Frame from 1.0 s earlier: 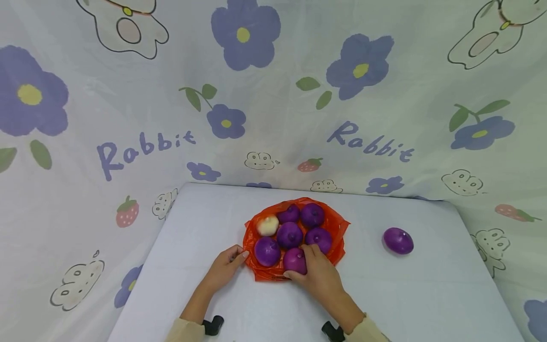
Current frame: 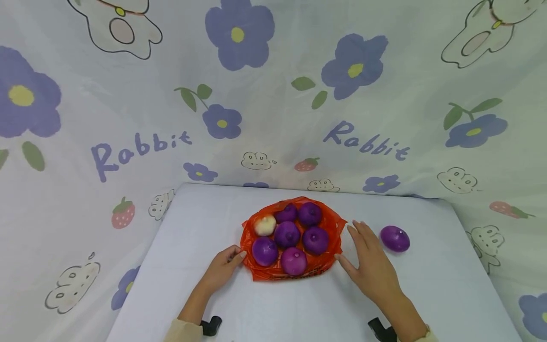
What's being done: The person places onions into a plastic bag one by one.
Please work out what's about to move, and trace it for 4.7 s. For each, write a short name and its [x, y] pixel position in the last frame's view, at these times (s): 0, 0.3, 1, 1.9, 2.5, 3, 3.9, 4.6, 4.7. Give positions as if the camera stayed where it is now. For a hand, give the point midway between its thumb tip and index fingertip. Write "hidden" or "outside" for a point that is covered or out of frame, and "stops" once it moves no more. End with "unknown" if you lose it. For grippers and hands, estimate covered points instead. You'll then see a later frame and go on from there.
purple onion: [395, 238] [395, 238] [395, 238] [393, 238] [394, 240] [393, 242] [373, 236] [328, 240] [323, 240]
right hand: [336, 244] [374, 228] [391, 230] [389, 240] [389, 241] [389, 245] [365, 240] [319, 241] [315, 242]

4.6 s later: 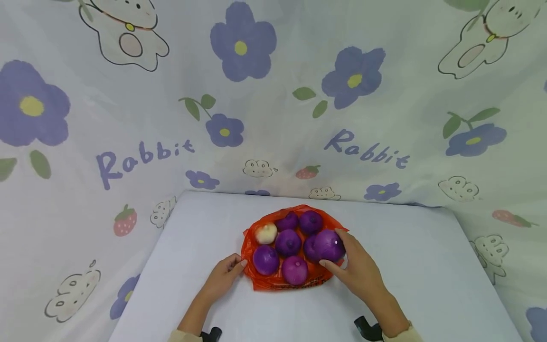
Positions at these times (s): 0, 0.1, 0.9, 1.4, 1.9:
purple onion: [329, 247] [325, 247] [311, 248] [308, 249] [306, 250]
right hand: [320, 249] [316, 249] [302, 251] [300, 252] [297, 254]

